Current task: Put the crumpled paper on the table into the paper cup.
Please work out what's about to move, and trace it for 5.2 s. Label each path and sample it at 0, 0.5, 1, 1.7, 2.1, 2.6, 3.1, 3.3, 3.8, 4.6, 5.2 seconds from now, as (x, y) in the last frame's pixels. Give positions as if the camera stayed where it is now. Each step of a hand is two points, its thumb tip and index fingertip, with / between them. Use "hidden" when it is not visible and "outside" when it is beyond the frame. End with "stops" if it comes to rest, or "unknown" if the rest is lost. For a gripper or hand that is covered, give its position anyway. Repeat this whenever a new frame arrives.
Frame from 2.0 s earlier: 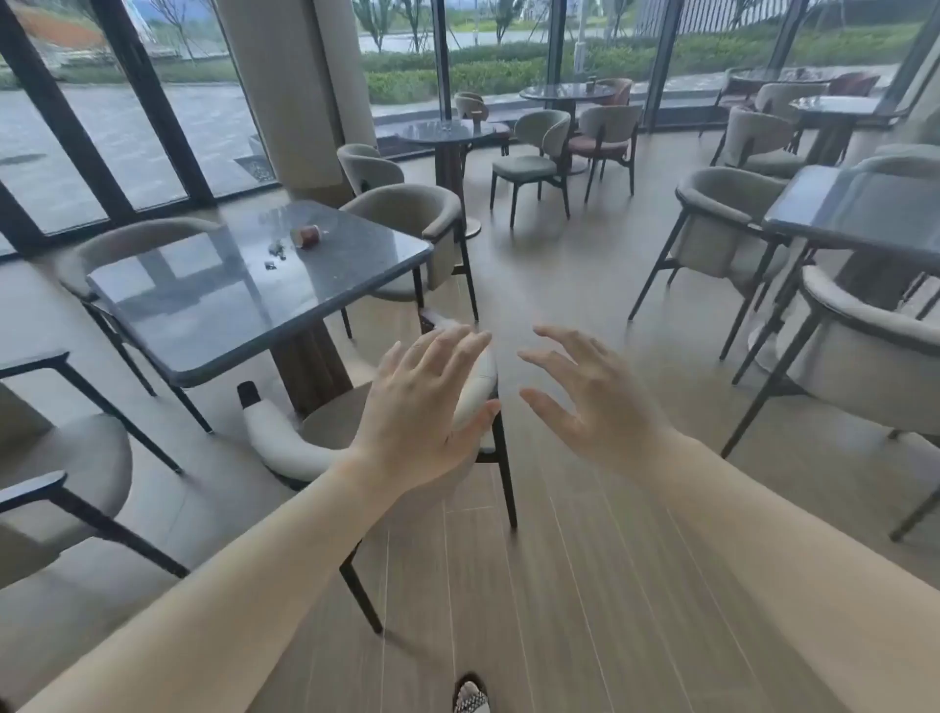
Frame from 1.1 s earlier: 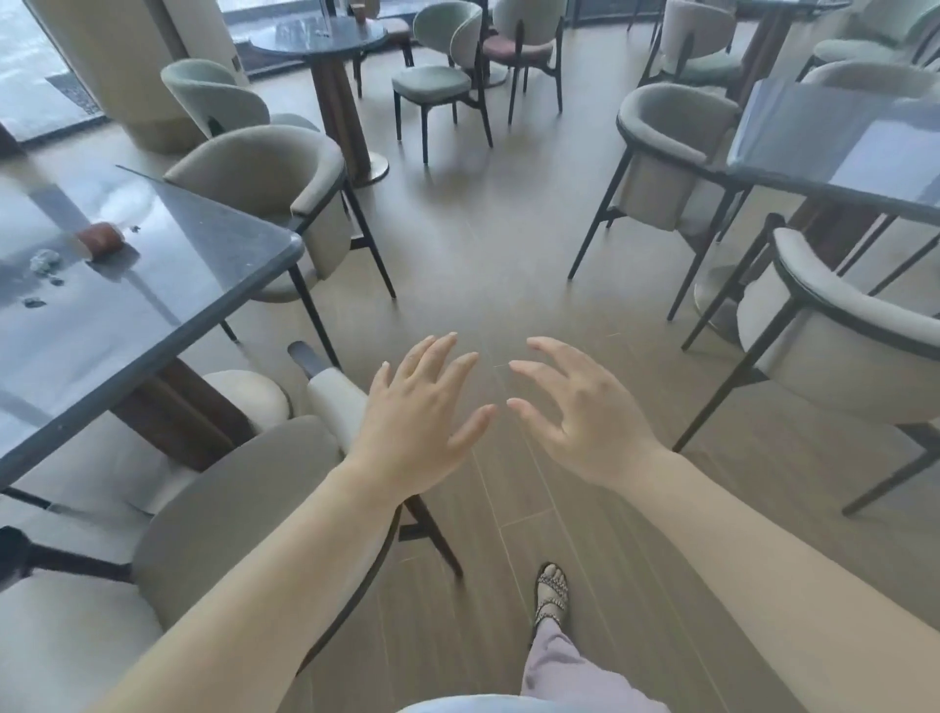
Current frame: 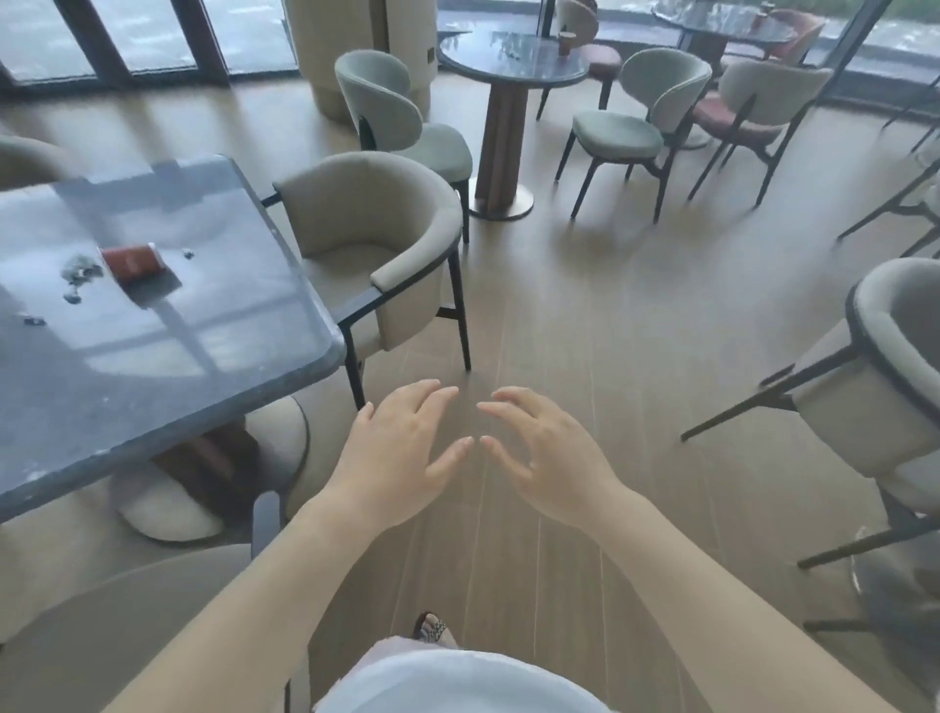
red paper cup: (132, 262) (132, 262) (132, 262) (132, 262) (120, 261) stops
large crumpled white paper: (81, 271) (81, 271) (81, 271) (81, 271) (81, 271) (81, 271) (81, 271) (81, 271) (81, 271) (90, 261) (97, 235)
small crumpled white paper: (188, 254) (188, 254) (188, 254) (188, 254) (188, 254) (188, 254) (188, 254) (186, 253) (122, 239) (99, 251) (114, 225)
left hand: (468, 435)/(455, 384) (275, 338)/(258, 320) (221, 253)/(208, 248) (117, 262)/(108, 265) (108, 254)/(92, 255) (103, 245)/(102, 247) (103, 232)/(100, 237) (88, 229)/(87, 234) (54, 262)/(51, 264) (75, 260)/(73, 254) (96, 236)/(82, 223)
right hand: (485, 437)/(481, 403) (292, 327)/(285, 319) (222, 239)/(210, 239) (134, 236)/(107, 224) (131, 257)/(102, 234) (144, 255)/(125, 231) (172, 244)/(161, 243) (183, 249)/(170, 252) (121, 235)/(109, 241) (93, 255)/(79, 256) (108, 231)/(85, 225)

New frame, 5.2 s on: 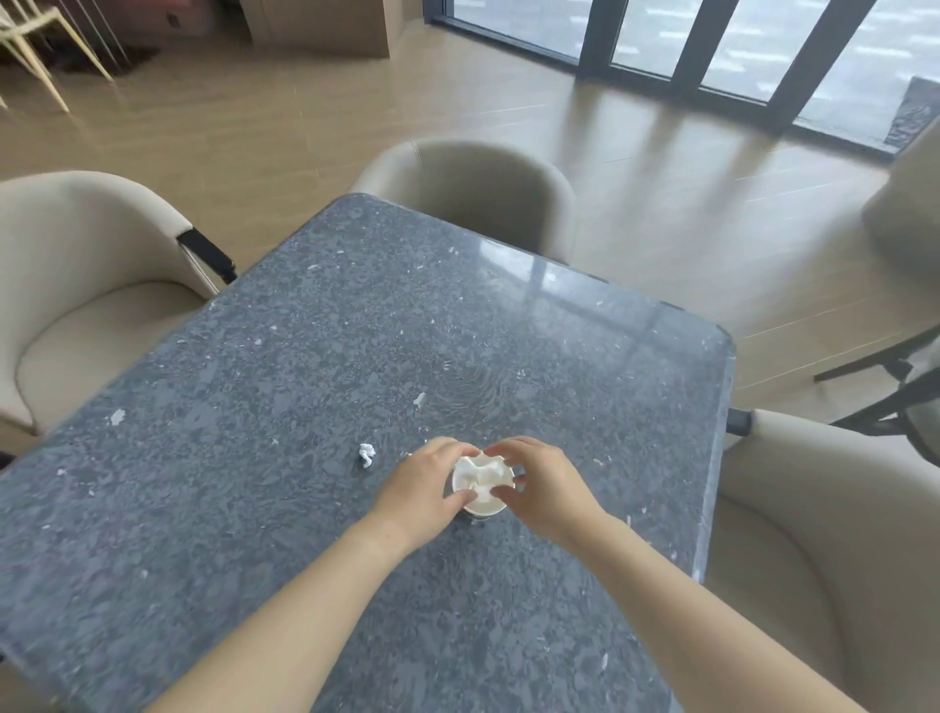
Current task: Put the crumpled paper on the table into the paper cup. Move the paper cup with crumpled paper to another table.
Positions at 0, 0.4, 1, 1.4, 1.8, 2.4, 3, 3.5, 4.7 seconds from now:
red paper cup: (483, 488) (480, 483) (459, 428) (460, 426) (474, 430) (535, 482) (786, 653) hidden hidden
small crumpled white paper: (366, 454) (366, 454) (381, 461) (391, 466) (425, 467) (522, 462) hidden hidden hidden
twisted white paper scrap: (420, 451) (420, 451) (420, 451) (420, 451) (427, 451) (515, 464) hidden hidden hidden
left hand: (476, 490)/(480, 452) (431, 486)/(435, 460) (379, 459)/(386, 442) (385, 460)/(400, 452) (425, 464)/(434, 456) (529, 464)/(543, 448) outside/(850, 710) unknown
right hand: (495, 486)/(483, 454) (475, 518)/(467, 498) (481, 465)/(467, 452) (473, 457)/(472, 446) (486, 459)/(486, 455) (547, 514)/(541, 512) outside unknown

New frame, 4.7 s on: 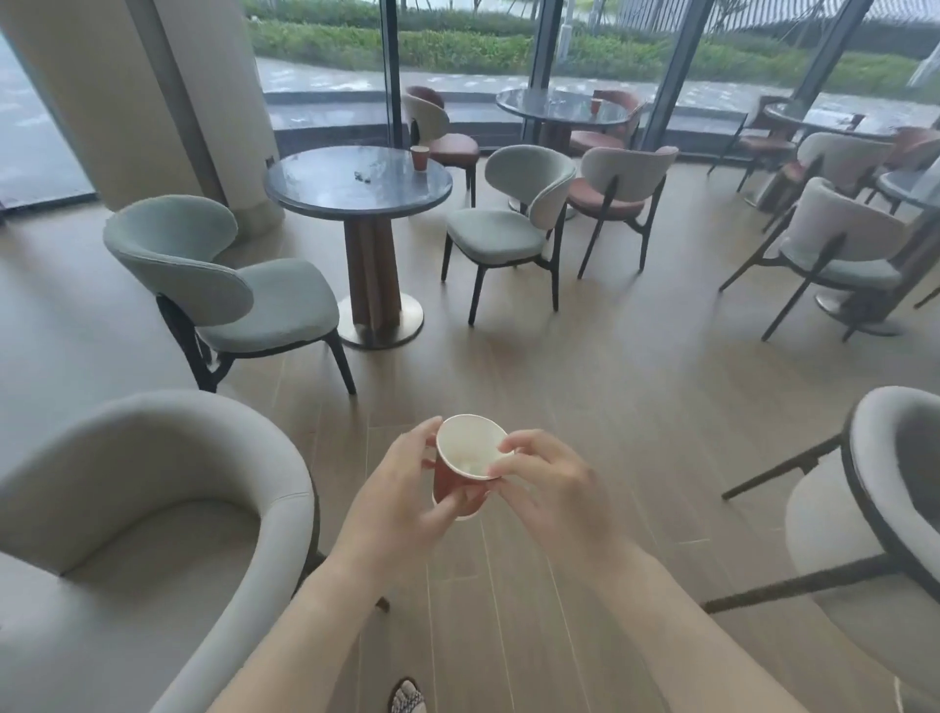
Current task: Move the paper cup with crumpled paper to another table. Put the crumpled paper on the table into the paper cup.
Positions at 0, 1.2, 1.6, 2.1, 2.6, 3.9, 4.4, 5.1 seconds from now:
red paper cup: (468, 463) (449, 202) (411, 169) (393, 162) (386, 165) (393, 168) stops
small crumpled white paper: hidden (359, 174) (359, 174) (359, 174) (359, 174) (359, 174) (358, 174) (381, 164)
left hand: (479, 494)/(457, 420) (447, 203)/(451, 196) (400, 160)/(402, 152) (384, 157)/(383, 149) (377, 157)/(373, 152) (368, 176)/(364, 172) (367, 179)/(364, 180) (367, 163)/(368, 163)
right hand: (498, 483)/(493, 475) (460, 201)/(455, 196) (419, 165)/(415, 163) (399, 159)/(397, 157) (392, 159)/(390, 160) (376, 172)/(365, 164) (371, 177)/(356, 170) (381, 161)/(380, 162)

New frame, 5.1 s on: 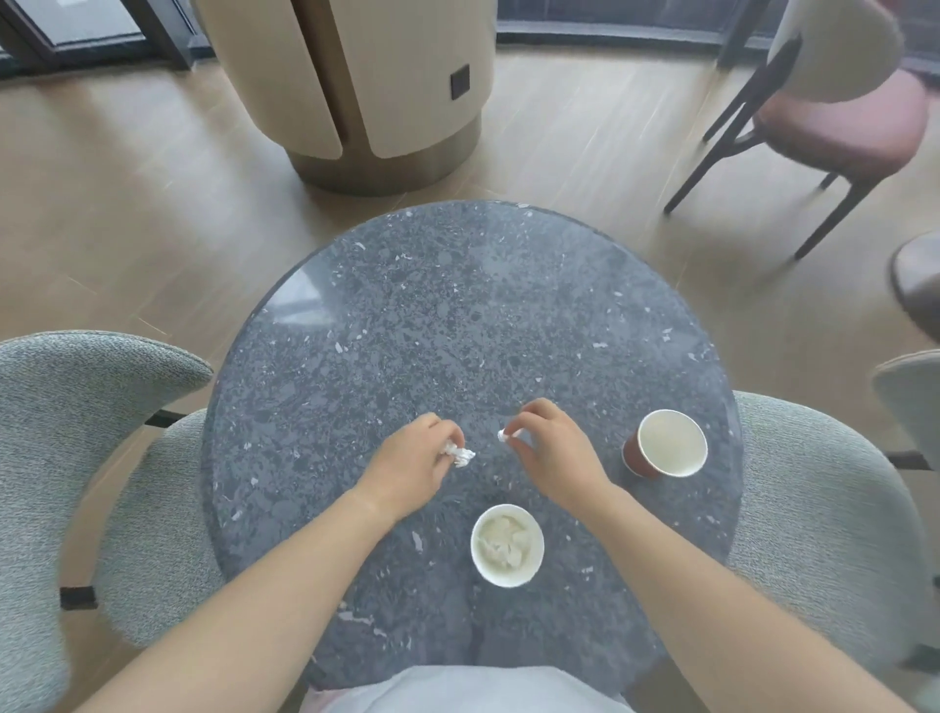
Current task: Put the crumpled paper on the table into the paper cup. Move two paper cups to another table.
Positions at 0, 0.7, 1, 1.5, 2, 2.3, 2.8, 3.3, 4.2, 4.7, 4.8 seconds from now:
red paper cup: (507, 545) (507, 545) (507, 545) (511, 545) (583, 470) (583, 468) (592, 472) (590, 511) outside outside outside
red paper cup: (665, 445) (665, 445) (665, 445) (665, 445) (662, 445) (649, 443) (635, 480) (651, 518) outside outside outside
crumpled white paper pieces: (460, 454) (497, 541) (495, 561) hidden hidden hidden hidden hidden hidden hidden hidden
small crumpled white paper: (510, 435) (532, 547) (520, 567) hidden hidden hidden hidden hidden hidden hidden hidden
left hand: (450, 451)/(459, 444) (485, 557)/(512, 524) (465, 565)/(495, 545) (487, 568)/(515, 555) (575, 485)/(583, 478) (590, 476)/(593, 465) (587, 484)/(602, 470) (575, 526)/(609, 523) outside outside outside
right hand: (510, 437)/(508, 432) (525, 554)/(524, 543) (520, 587)/(516, 555) (603, 590)/(596, 553) (681, 494)/(670, 456) (675, 476)/(656, 460) (670, 500)/(658, 493) (677, 575)/(667, 562) outside outside outside

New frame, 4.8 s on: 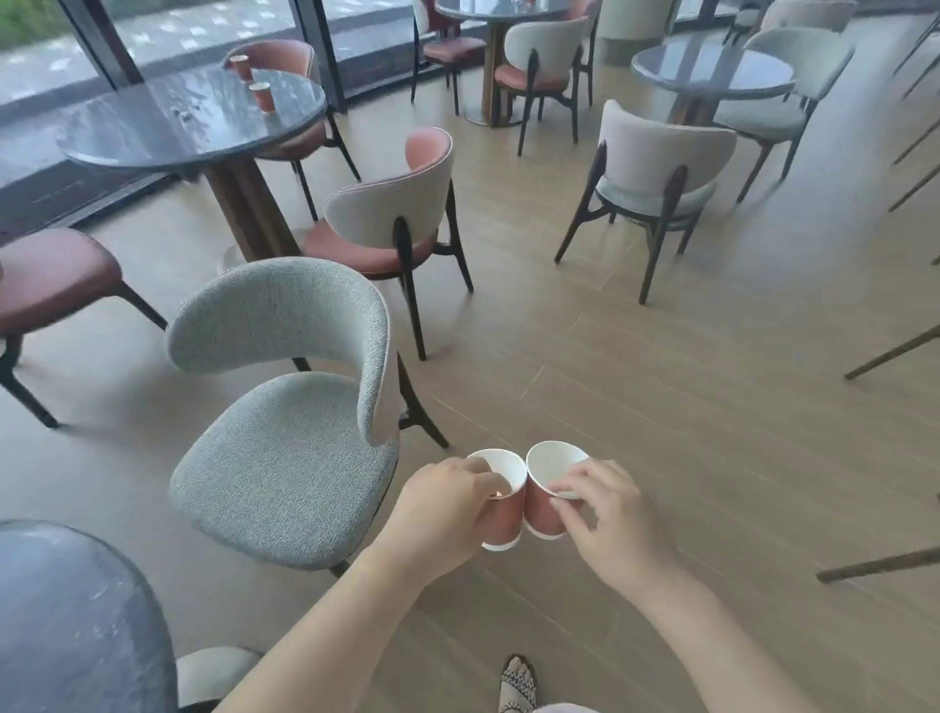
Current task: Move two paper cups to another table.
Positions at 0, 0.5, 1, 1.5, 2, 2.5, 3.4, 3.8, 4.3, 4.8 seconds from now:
red paper cup: (498, 498) (511, 386) (441, 233) (422, 181) (411, 137) (344, 127) (181, 109) (145, 95) (145, 97) (151, 107)
red paper cup: (554, 488) (553, 375) (476, 220) (446, 168) (430, 126) (360, 117) (202, 103) (168, 89) (167, 94) (173, 105)
left hand: (489, 501)/(510, 490) (507, 387)/(521, 383) (434, 238)/(445, 232) (419, 181)/(427, 174) (411, 134)/(415, 130) (344, 123)/(347, 120) (176, 104)/(181, 104) (142, 90)/(147, 89) (140, 93)/(146, 93) (148, 101)/(153, 104)
right hand: (557, 504)/(551, 499) (560, 392)/(554, 388) (485, 230)/(481, 226) (454, 175)/(450, 171) (438, 131)/(435, 127) (367, 120)/(363, 117) (208, 102)/(203, 100) (172, 89)/(167, 87) (168, 93)/(166, 94) (169, 103)/(169, 106)

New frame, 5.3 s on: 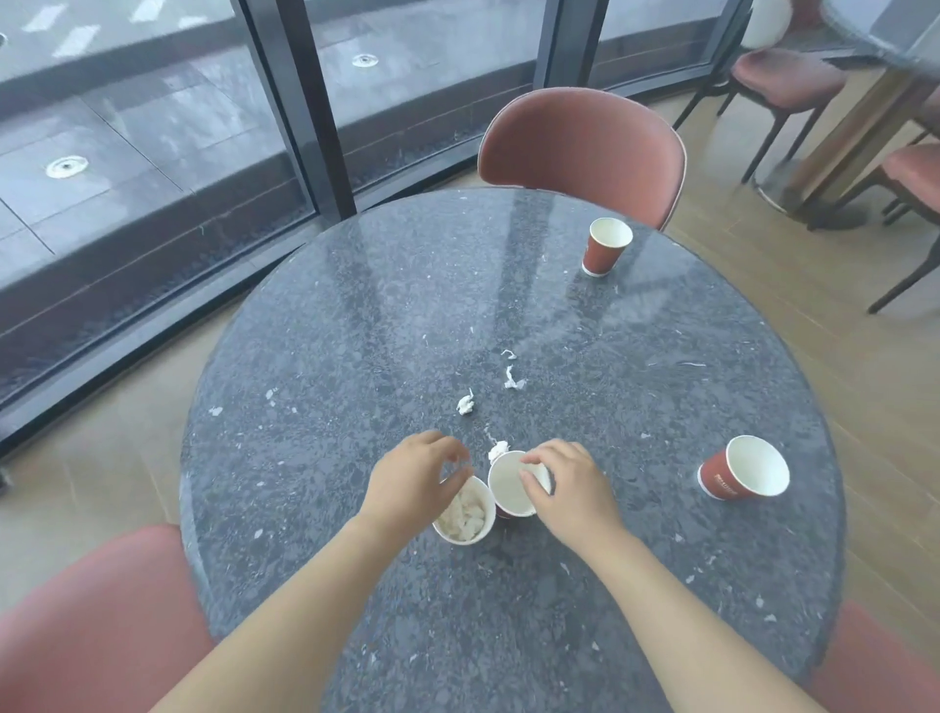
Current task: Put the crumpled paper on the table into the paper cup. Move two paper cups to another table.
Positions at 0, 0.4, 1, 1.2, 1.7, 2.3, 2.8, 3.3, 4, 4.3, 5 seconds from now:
red paper cup: (463, 512) (463, 512) (463, 512) (463, 512) (463, 512) (463, 512) (473, 514) (490, 503) (684, 486) (695, 483) (688, 522)
red paper cup: (517, 484) (517, 484) (517, 484) (517, 484) (517, 484) (517, 484) (516, 485) (555, 489) (784, 460) (783, 455) (743, 492)
red paper cup: (743, 469) (743, 469) (743, 469) (743, 469) (743, 469) (743, 469) (743, 469) (743, 469) (743, 469) (743, 469) (727, 518)
small crumpled white paper: (466, 403) (466, 403) (470, 404) (471, 392) (468, 409) (510, 470) hidden hidden hidden hidden hidden
crumpled white paper wad: (498, 450) (498, 450) (503, 398) (505, 389) (507, 405) (536, 465) hidden hidden hidden hidden hidden
twisted white paper scrap: (513, 379) (513, 379) (513, 379) (513, 379) (512, 404) (550, 467) hidden hidden hidden hidden hidden
left hand: (471, 463)/(468, 455) (469, 413)/(471, 405) (471, 401)/(481, 399) (473, 391)/(483, 384) (472, 409)/(481, 399) (521, 492)/(529, 455) (492, 515)/(493, 493) (499, 507)/(491, 503) (703, 502)/(712, 493) (722, 506)/(727, 492) (722, 546)/(725, 529)
right hand: (525, 470)/(524, 463) (521, 419)/(517, 410) (513, 399)/(514, 390) (511, 387)/(516, 346) (503, 411)/(499, 405) (531, 477)/(528, 459) (521, 521)/(515, 494) (563, 513)/(558, 511) (797, 499)/(799, 495) (802, 484)/(791, 477) (761, 511)/(758, 514)

